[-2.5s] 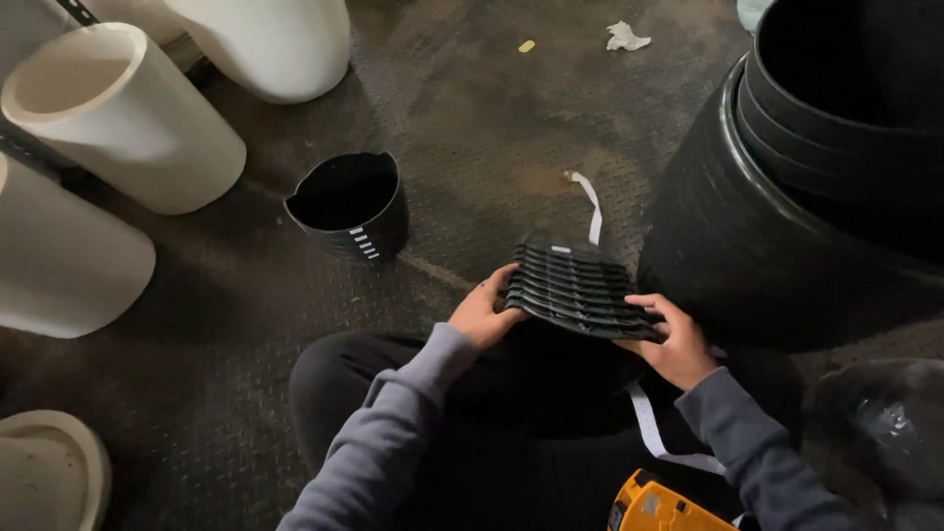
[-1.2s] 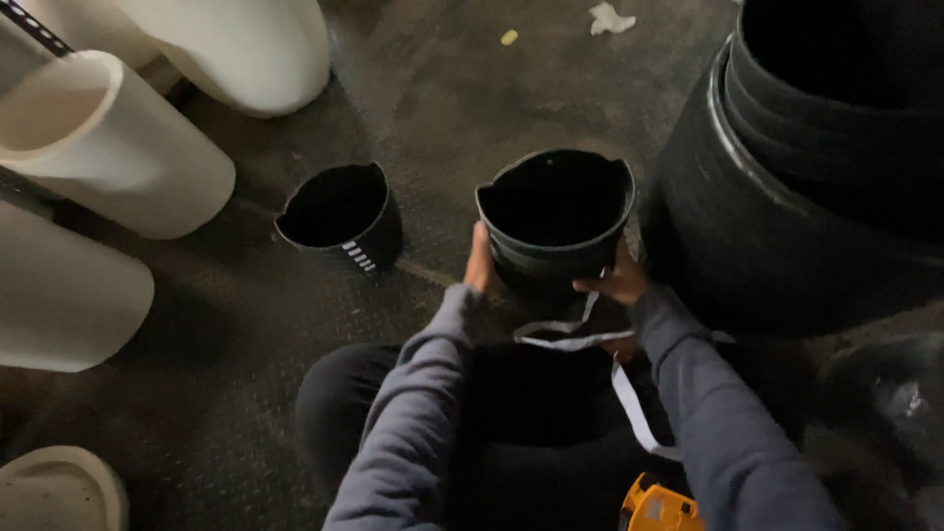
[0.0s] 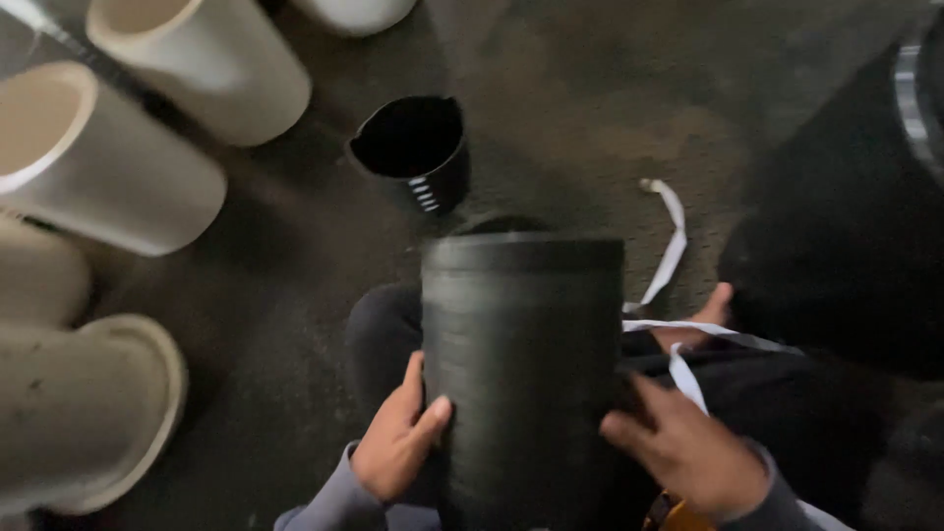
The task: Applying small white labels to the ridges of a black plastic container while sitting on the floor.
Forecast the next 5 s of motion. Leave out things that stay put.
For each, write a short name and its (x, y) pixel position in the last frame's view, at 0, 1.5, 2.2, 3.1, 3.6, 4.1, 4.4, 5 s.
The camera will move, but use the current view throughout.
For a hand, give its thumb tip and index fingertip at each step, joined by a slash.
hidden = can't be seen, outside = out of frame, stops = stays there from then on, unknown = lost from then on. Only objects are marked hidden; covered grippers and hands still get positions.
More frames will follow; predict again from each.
stack of black plastic pots: (524, 369) (520, 372) (466, 330) (462, 329) (476, 343) (479, 340) stops
yellow price label gun: (676, 515) (693, 517) (636, 460) stops
small white label: hidden hidden (550, 332) (561, 396) (520, 488) (508, 462) (508, 462) (510, 455)
left hand: (449, 394)/(451, 352) (489, 244)/(500, 263) (544, 330)/(542, 306) (526, 369)/(530, 367) (473, 417)/(481, 399) (489, 446)/(495, 385) (492, 445)/(500, 384) (497, 443)/(506, 382)
right hand: (608, 415)/(590, 366) outside/(705, 465) (661, 334)/(551, 338) (582, 404)/(617, 361) (526, 490)/(556, 459) (528, 485)/(558, 465) (525, 485)/(563, 470) (520, 473)/(551, 463)

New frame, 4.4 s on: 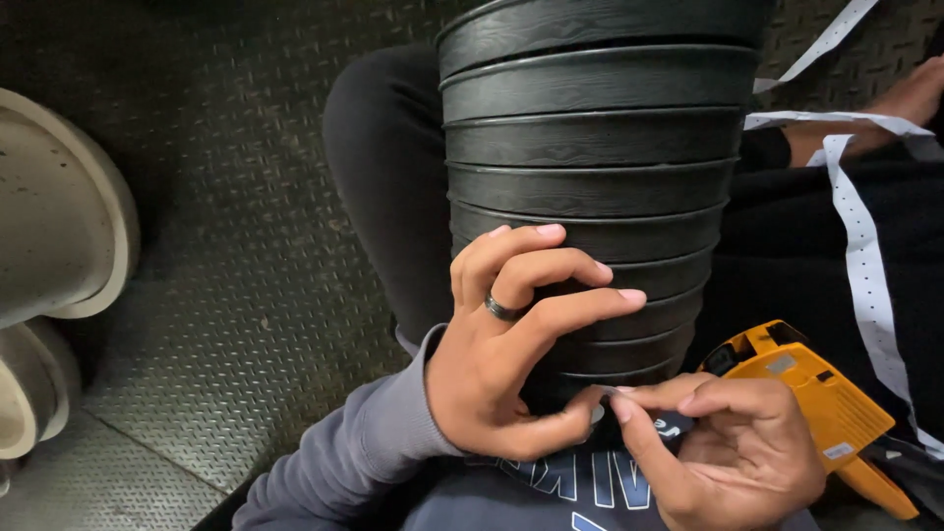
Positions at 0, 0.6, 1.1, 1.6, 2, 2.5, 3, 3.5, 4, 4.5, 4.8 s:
left hand: (595, 385)/(628, 301) (600, 378)/(634, 293) (605, 375)/(633, 292) (603, 377)/(631, 291) (584, 378)/(619, 291) (589, 374)/(619, 297) stops
right hand: (616, 400)/(688, 404) (614, 391)/(678, 404) (613, 392)/(684, 393) (611, 381)/(676, 387) (608, 444)/(620, 408) (650, 442)/(655, 384) (665, 455)/(659, 379) (608, 451)/(600, 387) (647, 453)/(628, 385) (603, 460)/(601, 386) (644, 445)/(625, 381)

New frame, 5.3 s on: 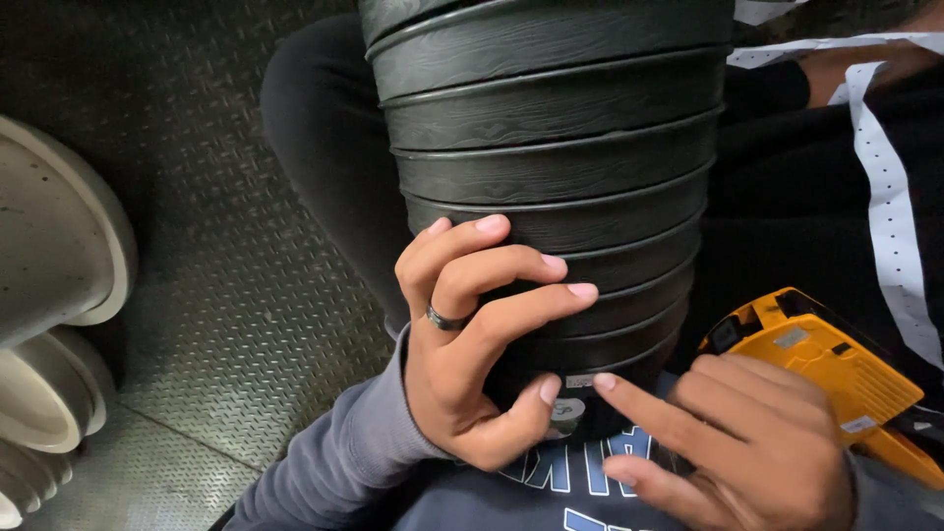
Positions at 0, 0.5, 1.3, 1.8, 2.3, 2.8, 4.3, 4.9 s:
stack of black plastic pots: (549, 192) (549, 189) (563, 195) (554, 204) (549, 203) (565, 202) (537, 194) (531, 192)
yellow price label gun: (820, 369) (820, 369) (820, 369) (804, 375) (812, 385) (854, 478) stops
small white label: hidden hidden hidden hidden hidden outside (717, 386) (694, 337)
left hand: (551, 379)/(578, 298) (556, 381)/(578, 301) (452, 104)/outside outside outside (447, 1)/outside (712, 406)/(689, 403) (582, 389)/(576, 265)
right hand: (608, 466)/(605, 384) (594, 478)/(606, 391) (836, 473)/(912, 394) (868, 463)/(914, 398) (790, 393)/(854, 324) outside (744, 381)/(818, 341) (719, 350)/(806, 307)

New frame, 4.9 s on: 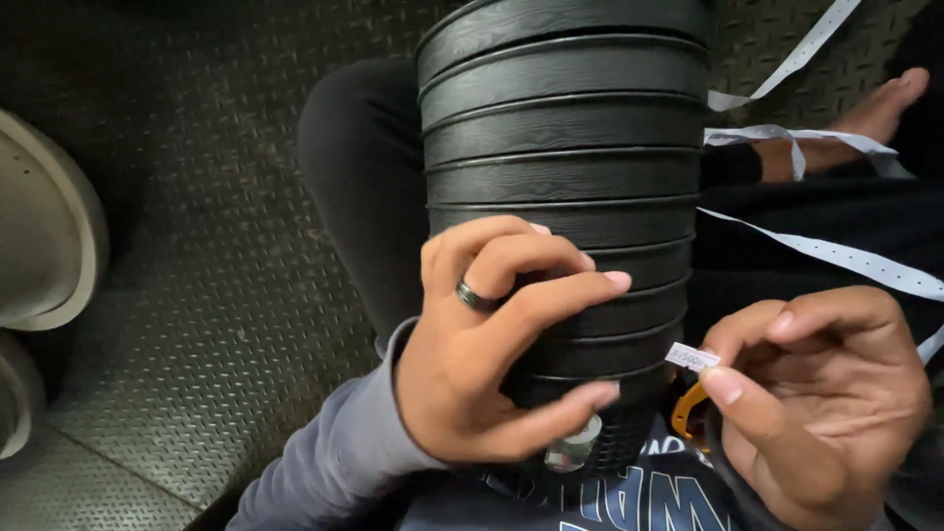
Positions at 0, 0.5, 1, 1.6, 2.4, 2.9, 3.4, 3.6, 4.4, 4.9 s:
small white label: (690, 357) (667, 364) (610, 364) (609, 356) (611, 353) (612, 350) (613, 349) (612, 350) (627, 343) (624, 347)
left hand: (614, 385)/(615, 279) (626, 432)/(631, 285) (561, 399)/(597, 335) (565, 399)/(598, 358) (570, 399)/(603, 355) (577, 387)/(605, 353) (584, 388)/(615, 354) (591, 386)/(615, 353) (585, 407)/(613, 347) (625, 460)/(631, 354)
right hand: (712, 369)/(784, 334) (687, 376)/(766, 341) (626, 371)/(708, 351) (616, 358)/(707, 365) (623, 356)/(711, 364) (619, 356)/(710, 365) (616, 354)/(702, 369) (609, 352)/(689, 392) (648, 402)/(683, 364) (652, 448)/(640, 344)

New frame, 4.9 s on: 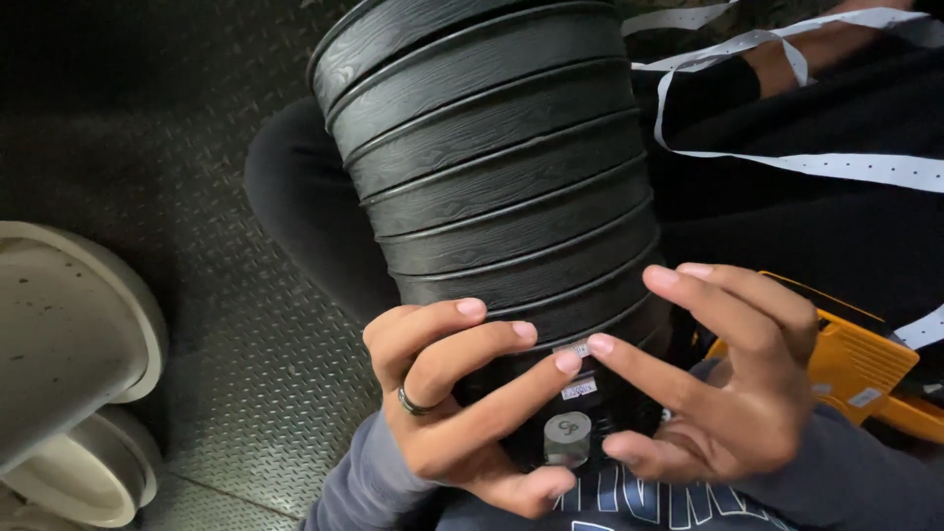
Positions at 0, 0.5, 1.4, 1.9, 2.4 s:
stack of black plastic pots: (509, 224) (503, 232) (527, 177) (549, 166) (552, 171)
small white label: (580, 350) (561, 361) (593, 335) stops
left hand: (558, 492)/(571, 366) (555, 485)/(571, 367) (500, 331)/(422, 225) (511, 316)/(435, 208) (512, 319)/(436, 210)
right hand: (618, 457)/(600, 341) (612, 491)/(602, 366) (610, 302)/(656, 172) (582, 322)/(674, 161) (601, 309)/(688, 149)

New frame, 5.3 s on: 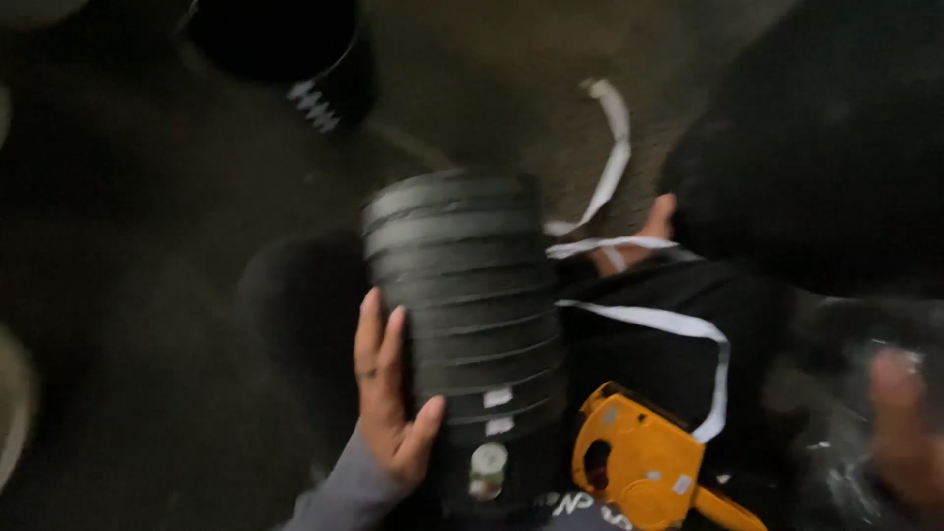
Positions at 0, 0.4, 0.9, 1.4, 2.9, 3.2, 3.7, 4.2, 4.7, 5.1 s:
stack of black plastic pots: (472, 339) (465, 331) (473, 316) (474, 311) (471, 317) (472, 321) (470, 315) (465, 305) stops
yellow price label gun: (642, 460) (653, 467) (649, 474) (654, 478) (621, 428) (622, 412) stops
small white label: hidden hidden hidden hidden hidden (623, 370) (518, 359) stops
left hand: (439, 401)/(399, 314) (471, 485)/(476, 403) (510, 470)/(527, 446) (486, 479)/(502, 413) (480, 471)/(501, 412) (501, 473)/(501, 414) (474, 422)/(457, 372) (495, 355)/(494, 352) (492, 363)/(485, 368) (492, 359)/(489, 362)
right hand: (874, 378)/(873, 365) outside/(728, 447) outside/(717, 469) outside/(727, 455) (608, 445)/(620, 386) (671, 402)/(631, 372) (545, 379)/(531, 359) (541, 379)/(530, 359) (536, 373)/(527, 357) (532, 379)/(523, 360)

